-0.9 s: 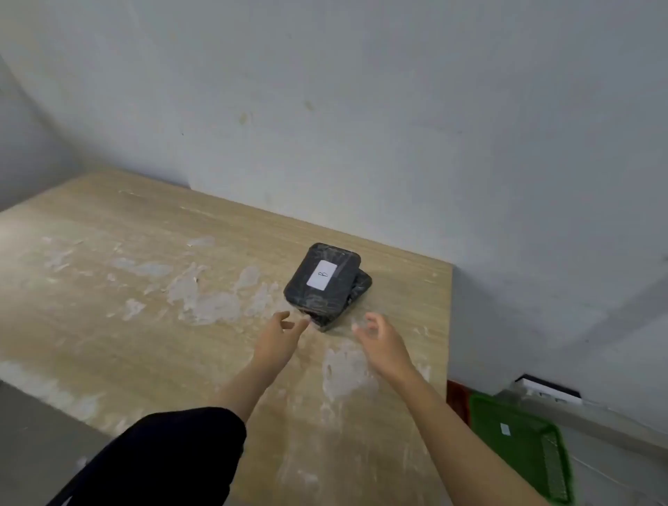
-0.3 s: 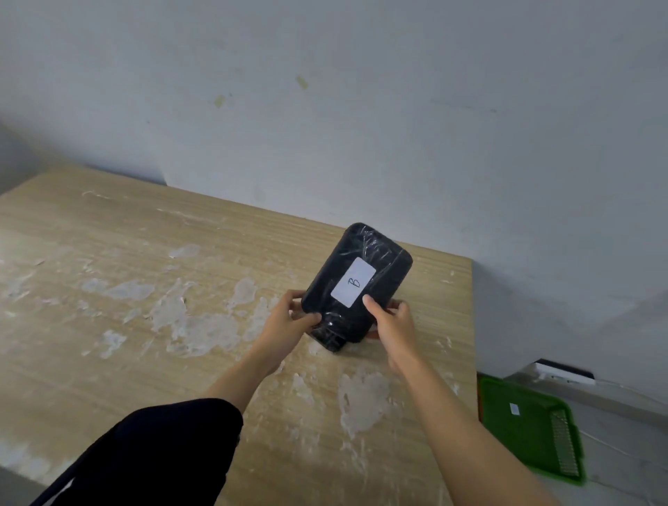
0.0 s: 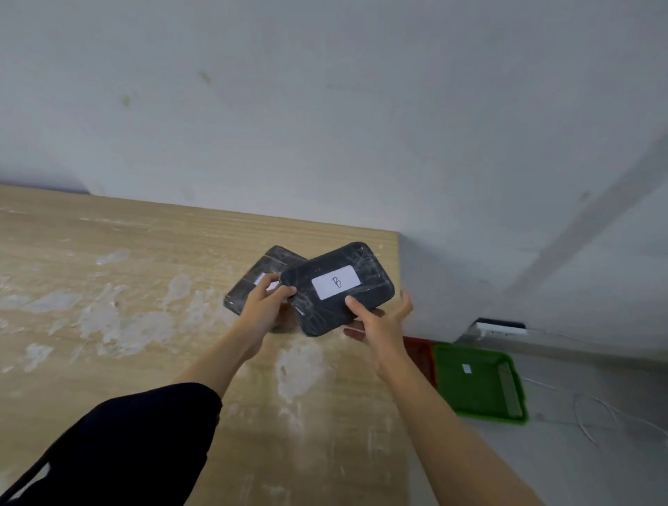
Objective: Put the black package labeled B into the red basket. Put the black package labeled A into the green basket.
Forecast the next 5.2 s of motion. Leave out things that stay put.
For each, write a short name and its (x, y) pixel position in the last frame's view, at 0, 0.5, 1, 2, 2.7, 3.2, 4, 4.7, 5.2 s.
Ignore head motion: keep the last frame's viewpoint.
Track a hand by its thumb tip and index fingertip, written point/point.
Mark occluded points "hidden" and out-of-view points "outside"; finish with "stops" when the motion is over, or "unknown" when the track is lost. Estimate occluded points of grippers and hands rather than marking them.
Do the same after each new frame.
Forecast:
black package labeled B: (337, 287) (555, 428) (504, 410) (393, 378) (403, 366) (405, 378) stops
left hand: (292, 290)/(294, 283) (483, 403)/(464, 392) (439, 410)/(427, 396) (390, 402)/(378, 401) (391, 400)/(378, 398) (392, 402)/(378, 398) (538, 326)/(514, 312) (255, 314)/(223, 308) (256, 296)/(235, 286)
right hand: (344, 301)/(392, 284) (579, 437)/(602, 432) (516, 414)/(535, 410) (399, 386)/(415, 380) (401, 380)/(397, 365) (405, 389)/(401, 378) (571, 332)/(559, 318) (313, 321)/(317, 319) (295, 293)/(305, 297)

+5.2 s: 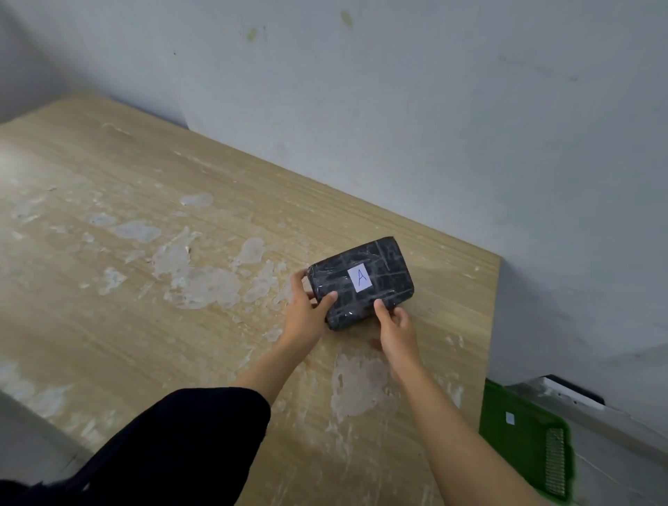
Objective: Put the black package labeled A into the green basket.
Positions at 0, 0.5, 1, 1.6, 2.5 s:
black package labeled A: (360, 282) (448, 332) outside (552, 478) (497, 434)
left hand: (334, 290)/(313, 271) (406, 306)/(397, 294) (634, 490)/(606, 476) (509, 459)/(499, 448) (476, 431)/(476, 412)
right hand: (376, 299)/(382, 304) (464, 359)/(471, 345) outside (564, 491)/(575, 491) (501, 445)/(521, 437)

